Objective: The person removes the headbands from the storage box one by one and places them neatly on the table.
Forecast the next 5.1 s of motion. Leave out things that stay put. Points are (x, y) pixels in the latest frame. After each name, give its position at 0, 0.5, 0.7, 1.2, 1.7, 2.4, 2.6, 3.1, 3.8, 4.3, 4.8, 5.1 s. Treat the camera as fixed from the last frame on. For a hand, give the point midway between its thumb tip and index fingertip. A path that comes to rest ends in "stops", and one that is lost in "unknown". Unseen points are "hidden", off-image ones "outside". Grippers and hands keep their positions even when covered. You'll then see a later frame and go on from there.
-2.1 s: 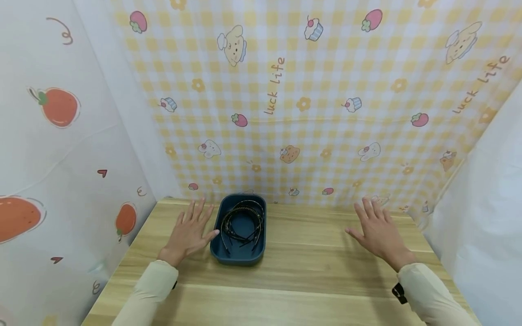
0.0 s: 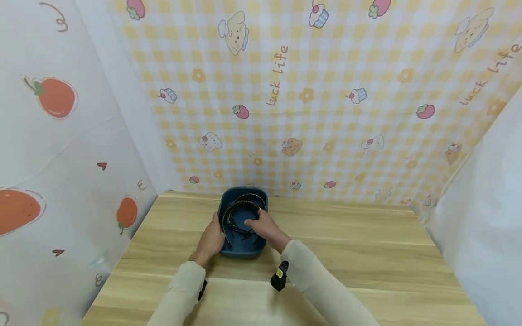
dark toothed headband: (243, 217) (243, 218) (242, 217) (243, 218) (250, 210) (275, 203) (278, 204) (284, 204) (286, 209) (287, 214) stops
right hand: (250, 216) (253, 212) (253, 214) (251, 218) (267, 210) (292, 203) (294, 204) (300, 203) (303, 210) (304, 215) stops

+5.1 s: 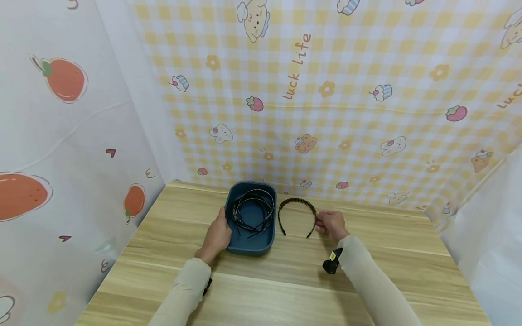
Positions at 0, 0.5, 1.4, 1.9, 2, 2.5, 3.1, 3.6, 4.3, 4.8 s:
black comb headband with side beads: (254, 209) (254, 209) (254, 209) (254, 209) (254, 209) (254, 208) (252, 206) (254, 205) (258, 195) (263, 187)
right hand: (316, 216) (304, 207) (265, 211) (261, 212) (262, 211) (263, 210) (259, 210) (261, 212) (267, 204) (272, 200)

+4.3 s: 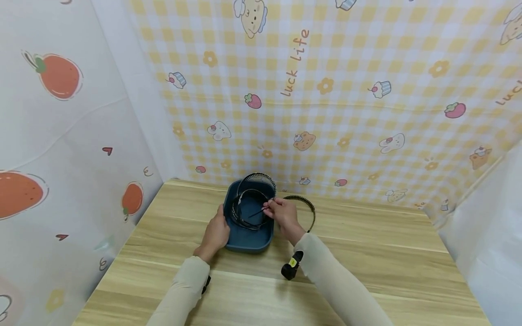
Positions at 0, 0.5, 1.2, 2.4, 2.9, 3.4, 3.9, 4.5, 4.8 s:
black comb headband with side beads: (256, 193) (261, 185) (267, 192) (291, 229) (295, 240) (293, 255) (293, 260) stops
right hand: (265, 202) (271, 198) (277, 204) (304, 238) (312, 241) (311, 251) (311, 259) (314, 260) (311, 253)

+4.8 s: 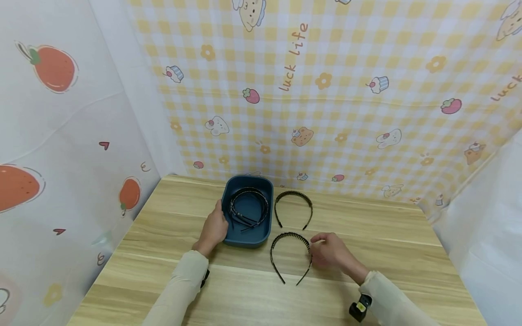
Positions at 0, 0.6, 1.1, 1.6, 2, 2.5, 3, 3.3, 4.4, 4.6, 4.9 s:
thin black comb headband: (249, 206) (249, 206) (249, 206) (249, 206) (248, 206) (250, 208) (249, 205) (252, 203) (278, 192) (285, 194) (293, 197)
right hand: (308, 247) (266, 221) (254, 220) (253, 215) (252, 212) (252, 206) (258, 207) (262, 206) (292, 199) (298, 201) (307, 204)

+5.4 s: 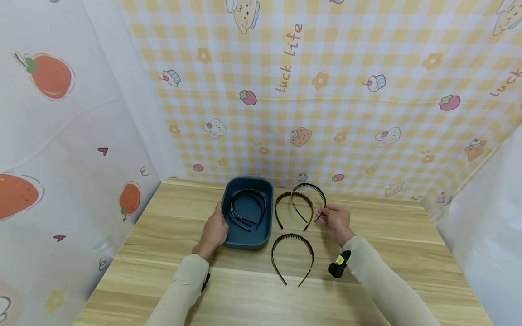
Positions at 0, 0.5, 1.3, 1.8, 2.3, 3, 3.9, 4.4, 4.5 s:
thin black comb headband: (308, 201) (323, 202) (332, 208) stops
right hand: (322, 208) (336, 210) (345, 215) (344, 216) (348, 217) (343, 210) (285, 207) (262, 205) (260, 205)

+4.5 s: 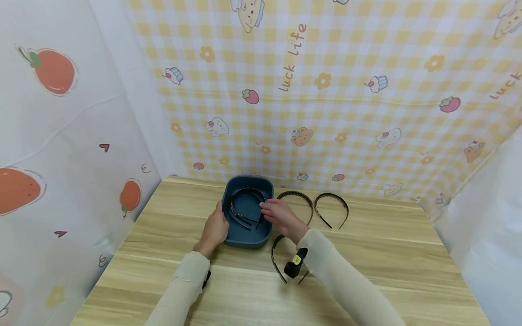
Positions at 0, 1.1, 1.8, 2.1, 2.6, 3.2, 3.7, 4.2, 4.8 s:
black comb headband with rhinestones: (248, 206) (247, 204) (245, 201) (248, 203) (251, 203) (254, 194) (256, 188) (270, 182) (276, 185)
right hand: (261, 203) (253, 205) (251, 201) (254, 201) (259, 205) (265, 202) (266, 198) (268, 196) (283, 199)

